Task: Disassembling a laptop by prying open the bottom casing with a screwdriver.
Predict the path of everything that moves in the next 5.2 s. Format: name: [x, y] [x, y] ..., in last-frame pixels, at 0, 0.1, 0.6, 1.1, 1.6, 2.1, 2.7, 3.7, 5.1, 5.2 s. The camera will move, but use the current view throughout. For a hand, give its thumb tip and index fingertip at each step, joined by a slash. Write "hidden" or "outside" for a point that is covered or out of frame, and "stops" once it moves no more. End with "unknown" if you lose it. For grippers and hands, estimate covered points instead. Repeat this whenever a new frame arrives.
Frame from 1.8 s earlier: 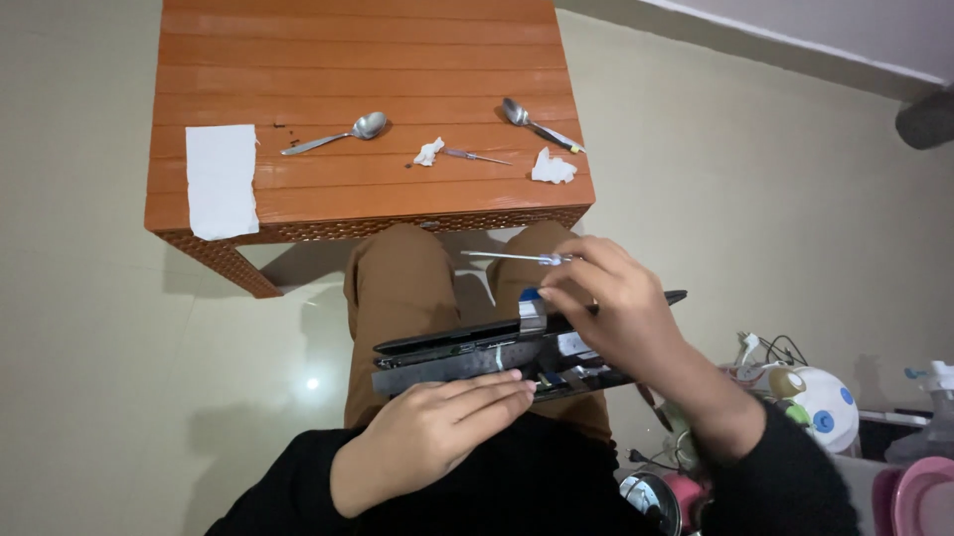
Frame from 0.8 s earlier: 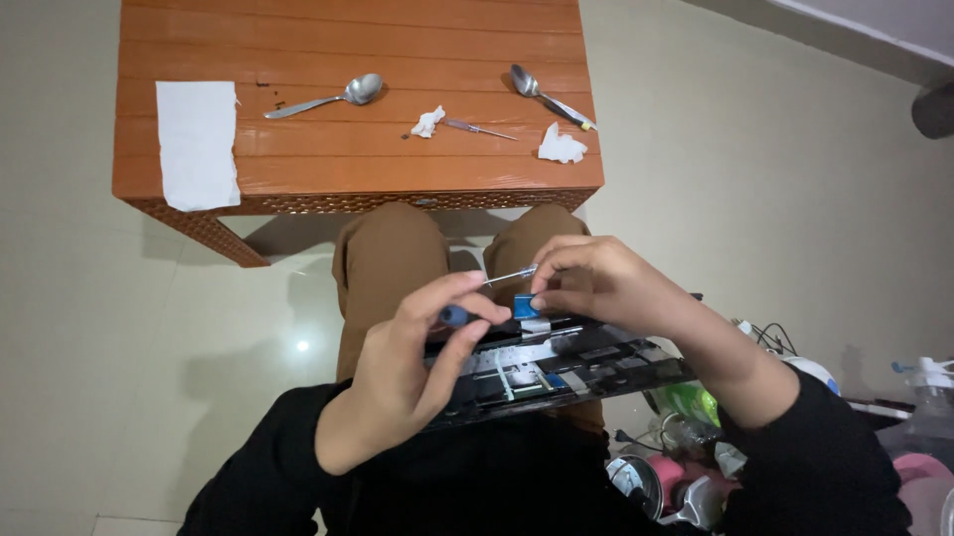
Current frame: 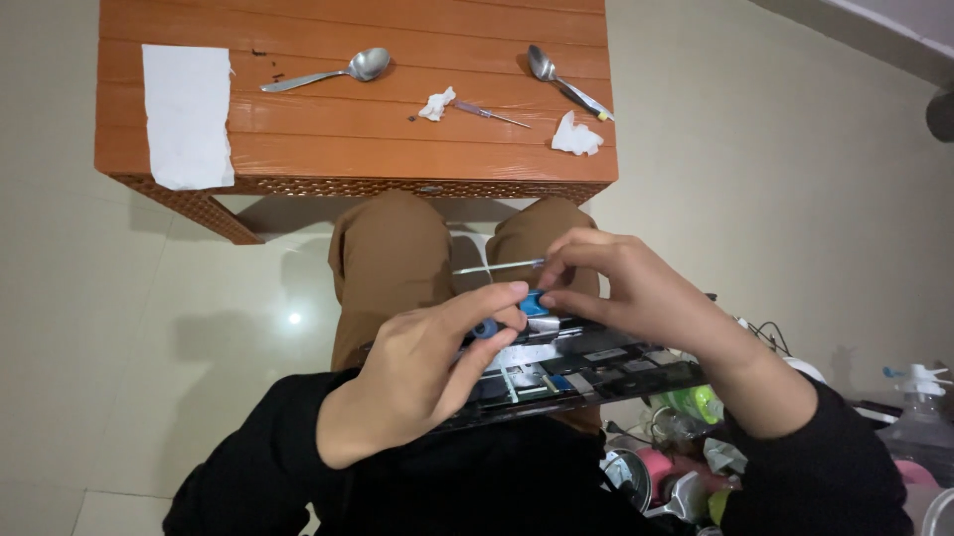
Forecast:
black laptop: [552, 362] [553, 364] [539, 357] [544, 352] [543, 335] [552, 334] [549, 334] [553, 332] [549, 336] [543, 334]
purple-handled flathead screwdriver: [529, 265] [546, 247] [740, 328] [654, 334] [658, 355] [635, 338] [621, 332] [629, 317] [616, 309] [618, 313]
small black screwdriver with blue cap: [486, 328] [478, 325] [481, 315] [489, 317] [464, 343] hidden hidden hidden hidden hidden
steel ruler: [529, 354] [523, 356] [553, 340] hidden hidden hidden hidden hidden hidden hidden
left hand: [508, 338]/[512, 282] [499, 334]/[502, 281] [505, 333]/[506, 273] [512, 328]/[512, 283] [505, 336]/[498, 309] [522, 351]/[523, 320] [513, 335]/[548, 284] [518, 338]/[560, 288] [517, 348]/[550, 287] [515, 338]/[549, 280]
right hand: [548, 307]/[547, 294] [556, 299]/[545, 275] [816, 348]/[769, 319] [679, 338]/[657, 329] [673, 365]/[672, 359] [664, 360]/[643, 345] [641, 347]/[626, 334] [654, 317]/[639, 310] [632, 306]/[615, 307] [643, 309]/[621, 308]

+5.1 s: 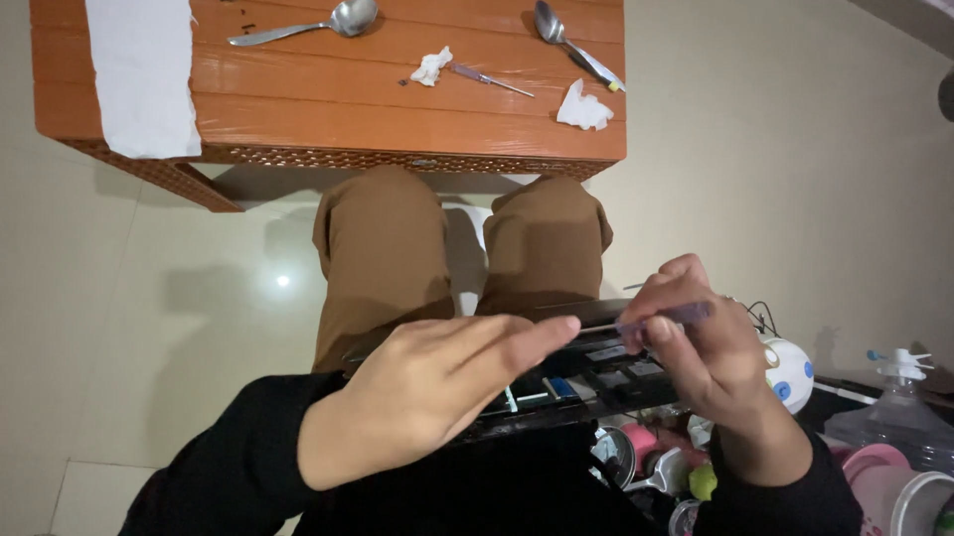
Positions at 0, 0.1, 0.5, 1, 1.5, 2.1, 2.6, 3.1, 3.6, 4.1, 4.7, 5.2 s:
black laptop: [559, 372] [552, 369] [553, 367] [554, 373] [553, 350] [558, 354] [544, 322] [537, 333] [545, 363] [537, 426] [513, 394] [537, 336]
purple-handled flathead screwdriver: [629, 325] [631, 329] [660, 304] [580, 298] [576, 288] [737, 335] [659, 350] [643, 333] [629, 382] [667, 425] [667, 301] [675, 262]
small black screwdriver with blue cap: hidden hidden hidden hidden hidden hidden [457, 289] [434, 290] [429, 327] [434, 425] [403, 384] [318, 71]
steel ruler: hidden hidden hidden hidden hidden [592, 331] [537, 331] [530, 341] [545, 370] [514, 365] [493, 361] [512, 330]
left hand: [520, 379]/[564, 318] [517, 366]/[563, 309] [524, 360]/[561, 305] [515, 378]/[548, 325] [528, 412]/[562, 379] [509, 371]/[534, 328] [487, 294]/[497, 239] [461, 292]/[453, 235] [464, 331]/[446, 274] [481, 422]/[478, 397] [426, 392]/[411, 353] [325, 76]/[325, 55]
right hand: [648, 324]/[628, 323] [659, 326]/[636, 325] [654, 358]/[631, 343] [568, 347]/[575, 326] [570, 336]/[577, 320] [785, 385]/[748, 358] [678, 379]/[659, 362] [676, 364]/[653, 350] [658, 402]/[635, 390] [697, 453]/[680, 430] [650, 331]/[638, 319] [663, 306]/[648, 287]

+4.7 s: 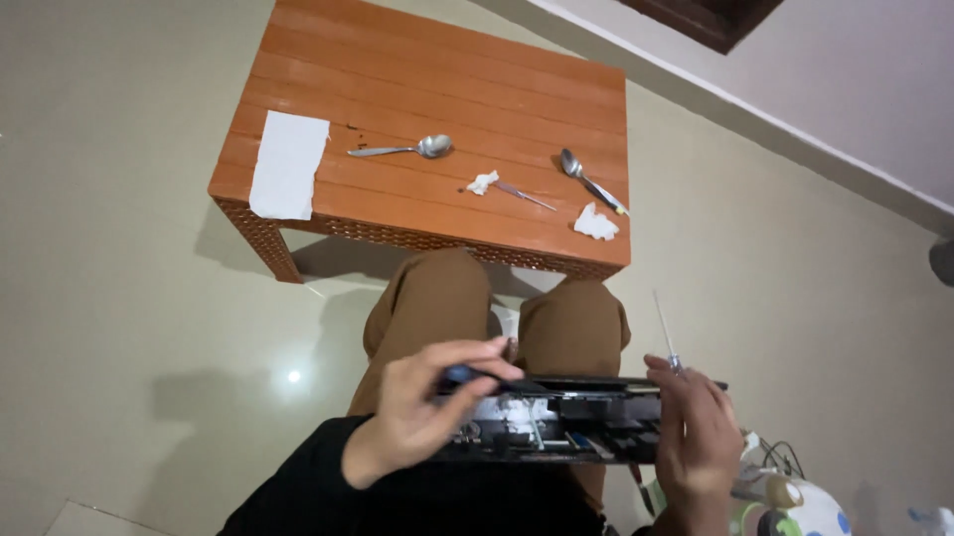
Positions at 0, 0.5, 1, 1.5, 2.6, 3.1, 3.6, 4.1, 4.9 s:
black laptop: [552, 417] [564, 400] [577, 397] [573, 385] [542, 374] [555, 377] [564, 361] [562, 367] [559, 388]
purple-handled flathead screwdriver: [672, 359] [680, 343] [684, 349] [683, 337] [640, 315] [852, 354] [593, 218] [587, 228] [587, 228]
small black screwdriver with blue cap: [480, 378] [417, 185] [446, 178] [431, 199] stops
larger crumpled white tissue: [595, 223] [595, 223] [595, 223] [595, 223] [515, 313] [484, 277] [517, 258] [553, 287] [627, 357]
steel ruler: [529, 408] [544, 393] [551, 394] [553, 386] [527, 394] [562, 385] [571, 369] [570, 380] [542, 411]
left hand: [494, 388]/[493, 350] [421, 189]/[425, 176] [448, 203]/[459, 186] [570, 249]/[580, 241] [517, 400]/[491, 325] [501, 370]/[470, 293] [521, 358]/[501, 280] [524, 369]/[540, 309] [529, 401]/[546, 361]
right hand: [661, 391]/[651, 380] [673, 383]/[659, 365] [673, 384]/[667, 371] [673, 372]/[663, 356] [624, 347]/[622, 332] [837, 390]/[837, 377] [602, 233]/[597, 216] [674, 209]/[669, 194] [638, 346]/[664, 329]

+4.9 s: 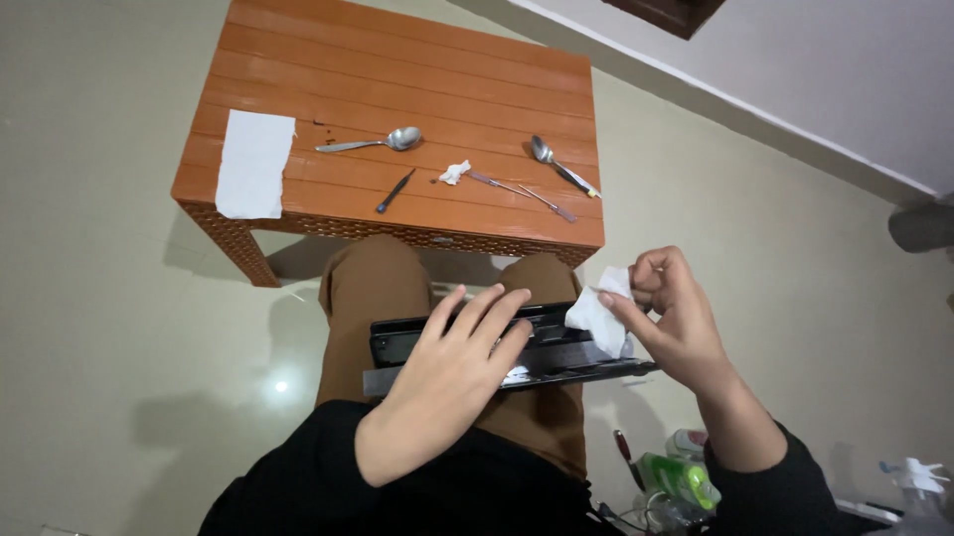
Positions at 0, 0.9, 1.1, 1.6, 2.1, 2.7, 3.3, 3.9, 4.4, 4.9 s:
black laptop: [537, 345] [528, 342] [525, 340] [524, 339] [522, 339] [521, 337] [516, 347] [512, 348] [513, 347] [504, 347]
larger crumpled white tissue: [601, 311] [572, 327] [553, 338] [559, 328] hidden hidden [522, 340] [540, 335] [546, 335] [521, 333]
steel ruler: [522, 369] [506, 361] [506, 364] [396, 374] [391, 377] [388, 379] [496, 367] stops
left hand: [509, 361]/[521, 321] [525, 368]/[530, 352] [529, 383]/[540, 361] [529, 379]/[539, 361] [527, 376]/[537, 361] [528, 374]/[530, 359] [517, 395]/[489, 298] [519, 396]/[484, 296] [517, 400]/[482, 299] [520, 392]/[477, 293]
right hand: [611, 301]/[635, 281] [586, 351]/[563, 320] [569, 359]/[548, 340] [544, 349]/[541, 339] [545, 356]/[535, 347] [539, 362]/[537, 357] [547, 365]/[512, 328] [551, 356]/[535, 306] [553, 355]/[542, 302] [533, 346]/[516, 307]

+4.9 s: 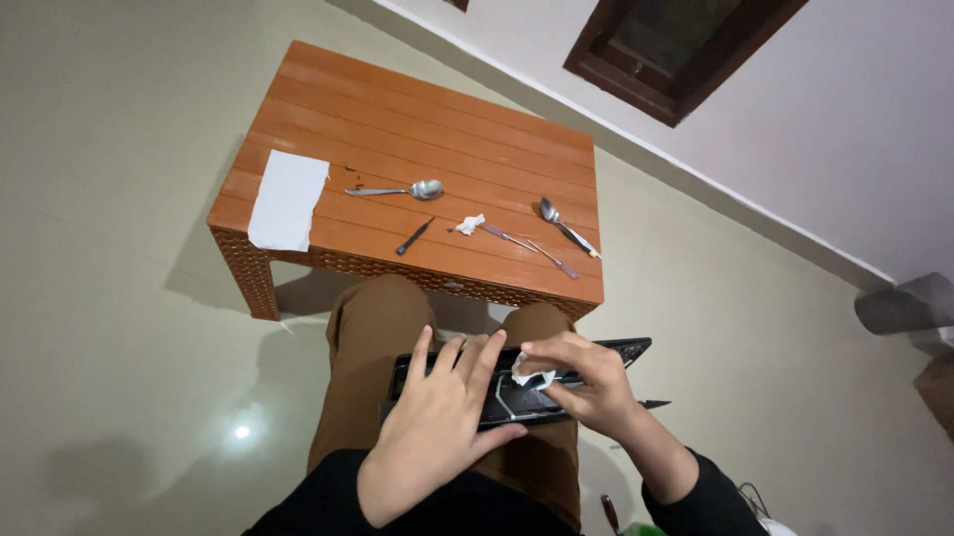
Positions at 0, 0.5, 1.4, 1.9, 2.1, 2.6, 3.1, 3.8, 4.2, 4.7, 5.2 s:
black laptop: [514, 384] [522, 370] [538, 374] [537, 383] [538, 384] [533, 379] [529, 378] [521, 374] [516, 378] [522, 390] [550, 365]
larger crumpled white tissue: [532, 372] [559, 385] [612, 359] [602, 365] [598, 368] [589, 370] [551, 386] [517, 378] hidden hidden hidden
steel ruler: [510, 404] [514, 391] [550, 389] [550, 392] [548, 392] [503, 391] [494, 389] [486, 389] [474, 396] [487, 401] [516, 364]
left hand: [526, 429]/[495, 332] [515, 414]/[494, 323] [529, 413]/[521, 355] [532, 382]/[533, 364] [530, 376]/[532, 360] [524, 420]/[535, 423] [520, 419]/[530, 419] [524, 415]/[533, 413] [524, 420]/[533, 413] [477, 335]/[465, 297] [524, 251]/[534, 235]
right hand: [540, 387]/[528, 348] [551, 398]/[564, 384] [612, 379]/[653, 331] [603, 391]/[632, 340] [598, 388]/[623, 351] [591, 390]/[605, 356] [575, 411]/[571, 393] [541, 394]/[515, 374] [535, 392]/[496, 368] [544, 397]/[513, 374] [570, 392]/[540, 361]

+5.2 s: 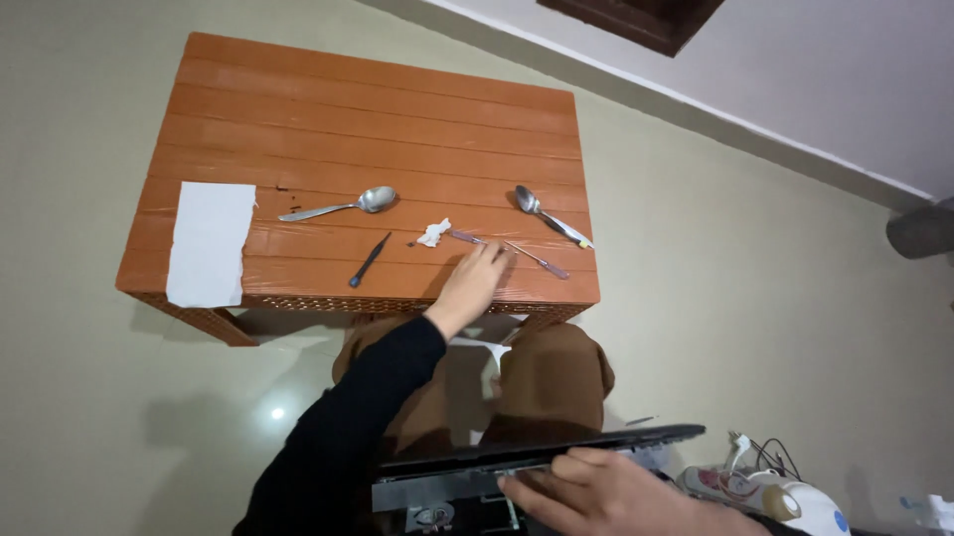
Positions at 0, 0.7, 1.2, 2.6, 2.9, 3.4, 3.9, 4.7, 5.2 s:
black laptop: [522, 479] [538, 444] [522, 464] [519, 506] [519, 508] [519, 495] [514, 476] [484, 504] [502, 532]
purple-handled flathead screwdriver: [540, 261] [544, 266] [430, 233] [284, 460] [266, 438] [432, 287] [365, 233] [333, 261] [333, 261]
steel ruler: [477, 484] [493, 453] [486, 483] [471, 521] [480, 527] [475, 521] [470, 493] [455, 501] outside
left hand: [499, 274]/[510, 252] [536, 262]/[537, 258] [414, 233]/[424, 220] [270, 488]/[259, 441] [260, 457]/[239, 428] [413, 303]/[424, 283] [360, 238]/[356, 232] [379, 411]/[385, 388] outside/[464, 516]
right hand: [548, 516]/[507, 478] [552, 470]/[517, 449] [556, 485]/[519, 462] [551, 517]/[518, 496] [552, 521]/[519, 493] [557, 510]/[521, 495] [546, 490]/[515, 471] [531, 506]/[484, 483] outside/[488, 516]

